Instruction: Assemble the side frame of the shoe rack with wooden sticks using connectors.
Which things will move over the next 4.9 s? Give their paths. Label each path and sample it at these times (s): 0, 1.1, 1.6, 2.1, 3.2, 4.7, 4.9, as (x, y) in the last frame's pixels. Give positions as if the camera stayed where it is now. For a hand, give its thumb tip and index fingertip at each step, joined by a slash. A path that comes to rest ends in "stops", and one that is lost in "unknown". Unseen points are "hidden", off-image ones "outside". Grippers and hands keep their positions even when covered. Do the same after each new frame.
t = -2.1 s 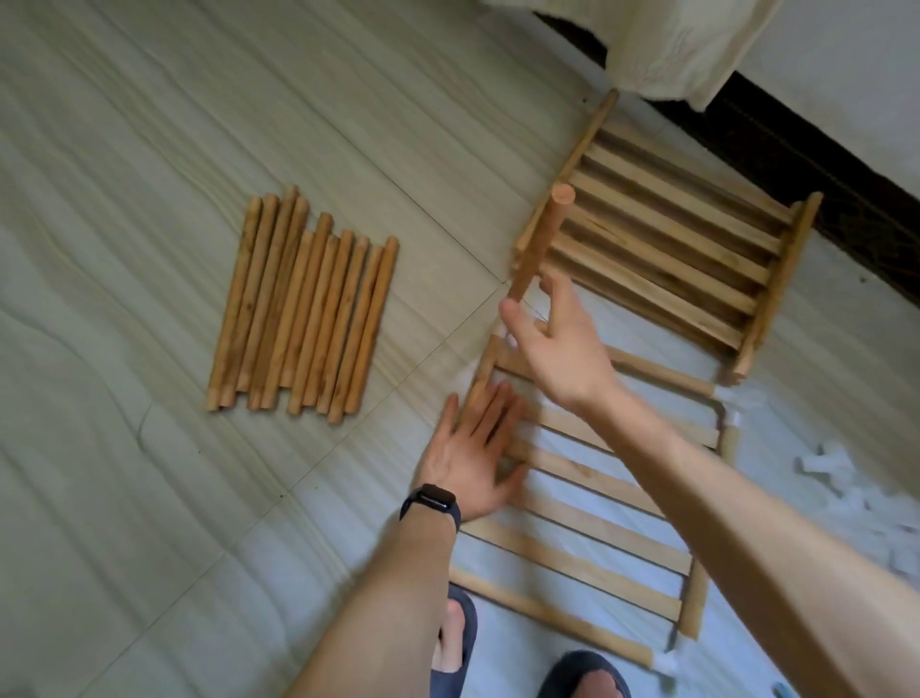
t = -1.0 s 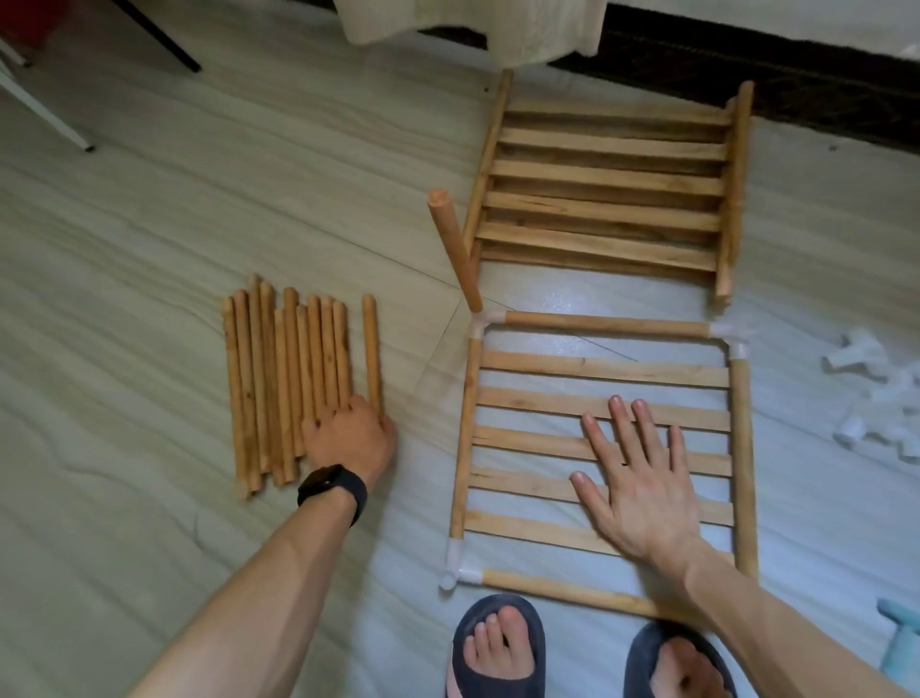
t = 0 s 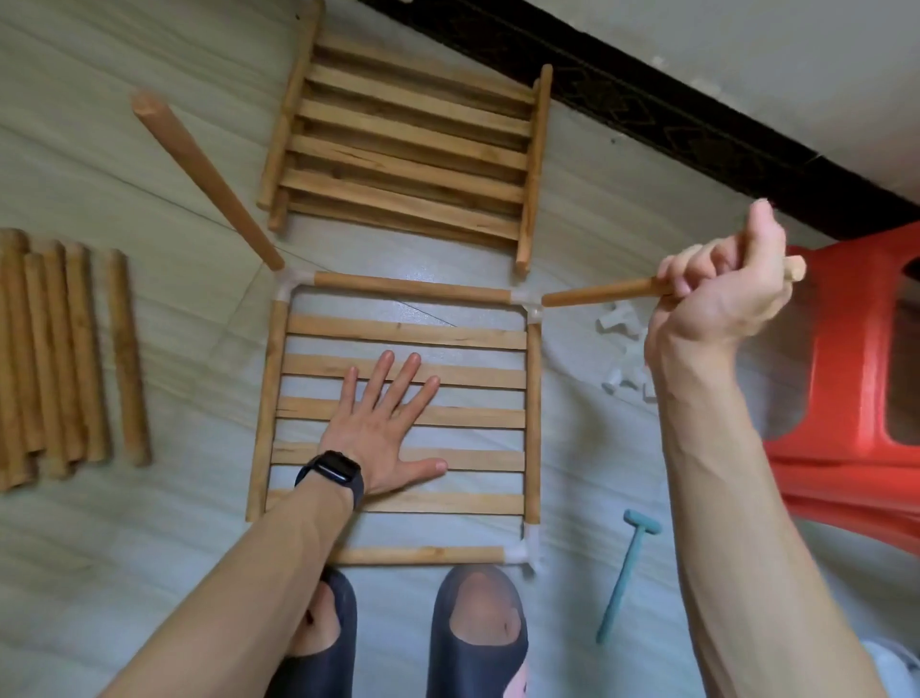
round wooden stick: (668, 285) (600, 230) stops
round wooden stick: (126, 357) (126, 357) (126, 357) (149, 363) (665, 583) (629, 571) (577, 572)
left hand: (447, 458)/(431, 372) (454, 458)/(438, 370) (403, 424)/(396, 357) (183, 422)/(161, 431) (456, 500)/(449, 434) stops
right hand: (750, 207)/(739, 268) (482, 385)/(505, 344) (471, 412)/(485, 369) (461, 400)/(476, 358) (769, 555)/(777, 648) (717, 580)/(709, 648) (626, 607)/(632, 666)

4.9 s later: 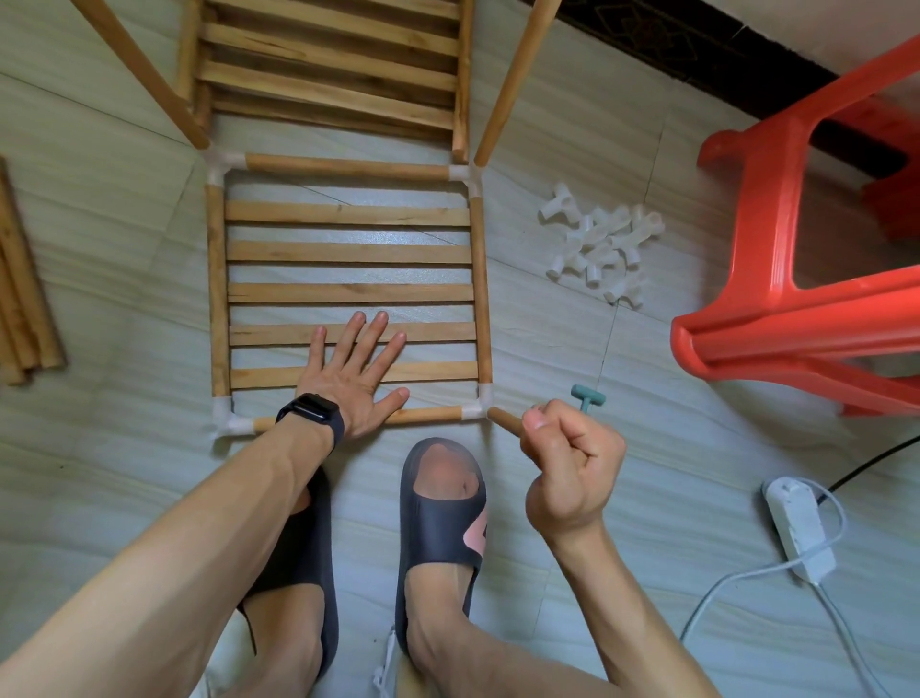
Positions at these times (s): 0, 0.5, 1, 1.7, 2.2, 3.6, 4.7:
round wooden stick: (517, 427) (516, 421) (557, 423) (557, 423) (557, 423) (557, 423) (513, 406)
round wooden stick: (29, 266) (29, 266) (29, 266) (6, 260) (153, 338) (70, 516) (171, 475)
left hand: (407, 384)/(396, 327) (406, 388)/(397, 332) (273, 354)/(257, 318) (41, 355)/(48, 371) (125, 421)/(118, 417) (209, 434)/(224, 382) (165, 444)/(156, 447)
right hand: (535, 406)/(544, 458) (527, 397)/(533, 440) (357, 367)/(357, 321) (303, 372)/(318, 313) (216, 353)/(279, 298) (35, 515)/(90, 534) (534, 426)/(549, 418)

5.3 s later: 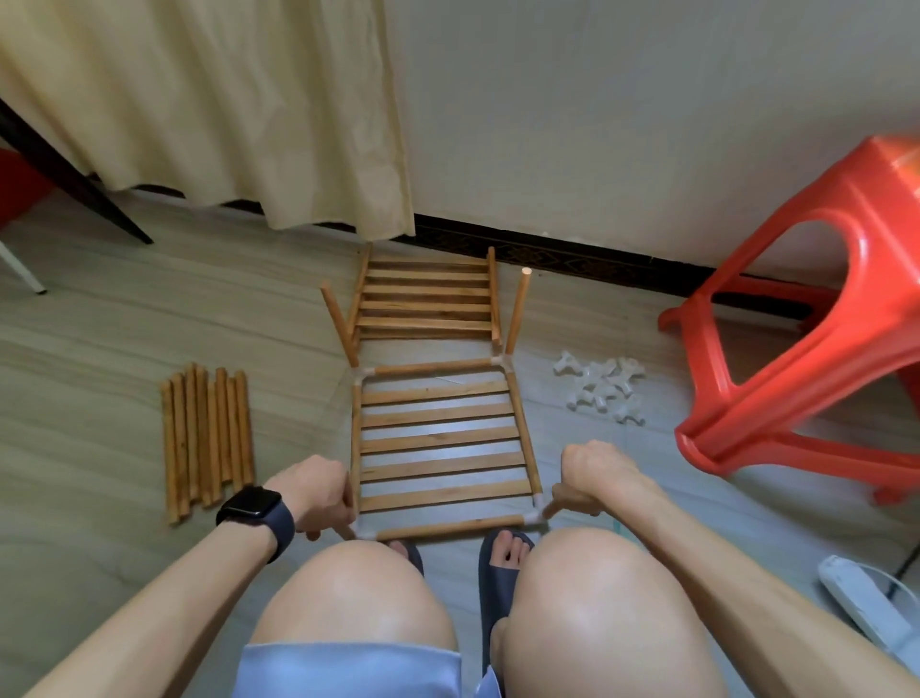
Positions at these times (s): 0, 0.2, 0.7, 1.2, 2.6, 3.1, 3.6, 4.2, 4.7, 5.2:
round wooden stick: (342, 528) (335, 522) (329, 515) stops
white plastic connector: hidden hidden (580, 386) (562, 421) (598, 414) (603, 455) (583, 452) (582, 463) (581, 476) (580, 476)
left hand: (352, 513)/(345, 518) (379, 493)/(367, 487) (453, 450)/(449, 419) (454, 473)/(449, 428) (588, 415)/(576, 426) (590, 442)/(581, 444) (576, 467)/(557, 471) (580, 483)/(593, 433) (585, 498)/(592, 442) (593, 438)/(580, 428)
right hand: (552, 497)/(577, 491) (530, 465)/(552, 476) (572, 420)/(571, 392) (553, 427)/(556, 423) (618, 422)/(596, 435) (619, 423)/(600, 438) (596, 447)/(590, 433) (589, 460)/(570, 467) (592, 475)/(580, 501) (600, 461)/(573, 476)

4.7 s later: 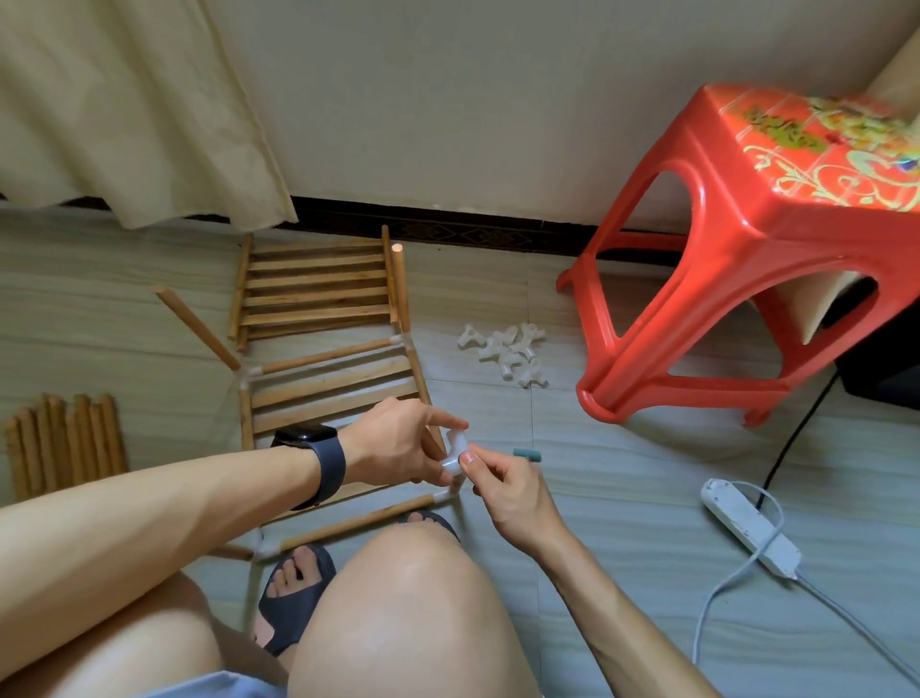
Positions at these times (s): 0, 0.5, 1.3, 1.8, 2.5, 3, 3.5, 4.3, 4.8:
white plastic connector: hidden hidden (524, 365) (481, 411) (170, 340) (8, 476) (99, 515) (115, 499) (140, 503)
left hand: (459, 474)/(469, 416) (461, 413)/(456, 403) (364, 473)/(363, 427) (361, 474)/(353, 444) (131, 324)/(168, 299) outside/(15, 487) (37, 517)/(72, 505) (83, 516)/(106, 515) (118, 516)/(132, 524)
right hand: (465, 450)/(454, 478) (471, 435)/(448, 454) (512, 388)/(523, 355) (463, 417)/(473, 410) (133, 309)/(150, 384) (5, 474)/(54, 481) (85, 482)/(75, 506) (129, 515)/(136, 501) (154, 512)/(156, 504)

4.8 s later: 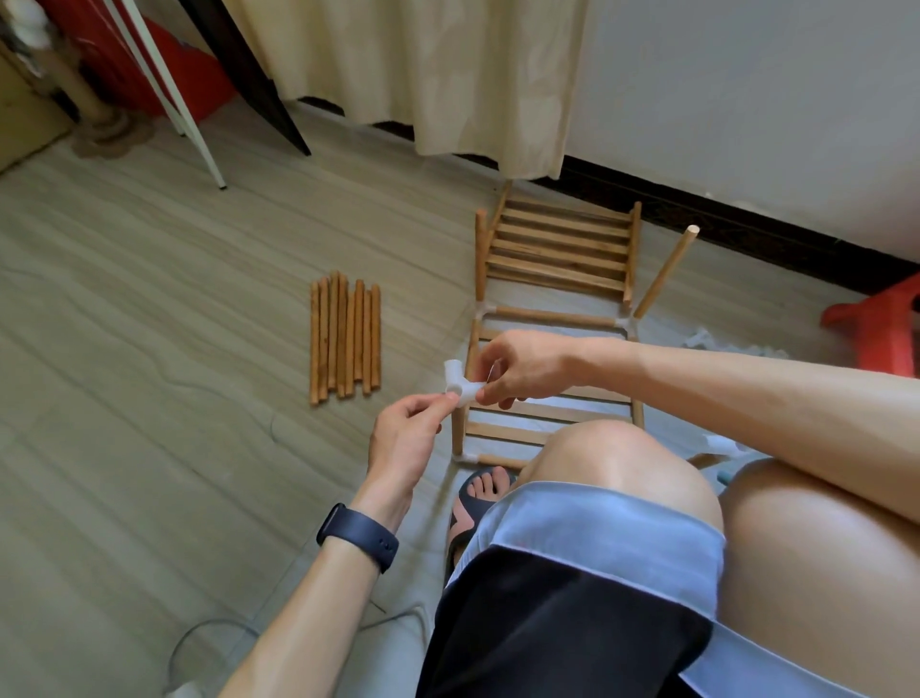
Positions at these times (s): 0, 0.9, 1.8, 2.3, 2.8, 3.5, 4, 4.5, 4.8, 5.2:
white plastic connector: hidden hidden hidden hidden (734, 358) (684, 313) (591, 248) (509, 221) (490, 203) (486, 221)
left hand: (453, 386)/(452, 396) (460, 401)/(462, 405) (456, 368)/(442, 360) (597, 335)/(589, 304) (570, 414)/(568, 375) (637, 310)/(625, 311) (586, 233)/(591, 239) (480, 212)/(480, 215) (457, 186)/(456, 197) (481, 195)/(484, 212)
right hand: (473, 394)/(478, 389) (474, 413)/(487, 420) (532, 337)/(518, 328) (727, 413)/(724, 405) (728, 382)/(731, 352) (703, 309)/(689, 312) (607, 227)/(603, 238) (529, 195)/(523, 206) (507, 179)/(500, 187) (497, 192)/(495, 203)

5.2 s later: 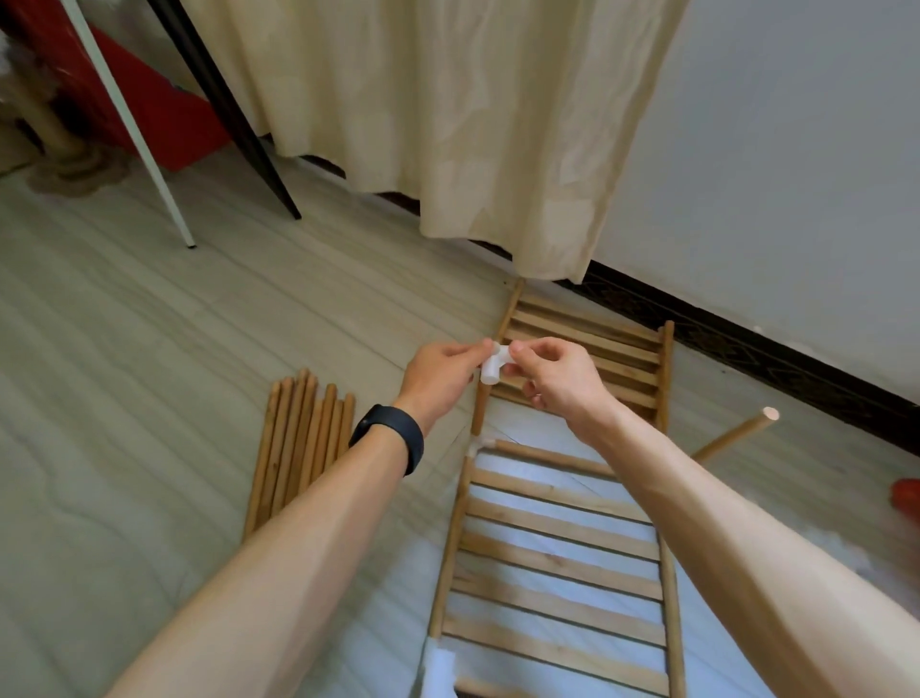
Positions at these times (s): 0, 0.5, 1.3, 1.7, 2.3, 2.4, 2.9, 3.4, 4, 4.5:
white plastic connector: (496, 361) (491, 362) (476, 353) stops
white plastic connector: hidden hidden hidden (820, 597) (770, 619) (746, 630) (842, 576) (801, 522) (805, 416) (792, 403)
left hand: (493, 340)/(495, 355) (492, 338)/(505, 350) (556, 379)/(554, 330) (616, 578)/(608, 527) (580, 659)/(584, 583) (579, 645)/(575, 588) (798, 530)/(779, 508) (789, 524)/(755, 511) (789, 411)/(781, 397) (767, 378)/(763, 382)
right hand: (515, 339)/(510, 349) (513, 344)/(513, 358) (693, 508)/(681, 497) (804, 675)/(803, 643) (757, 626)/(759, 605) (735, 634)/(730, 621) (841, 554)/(805, 558) (825, 518)/(788, 509) (819, 416)/(801, 419) (804, 405)/(800, 401)

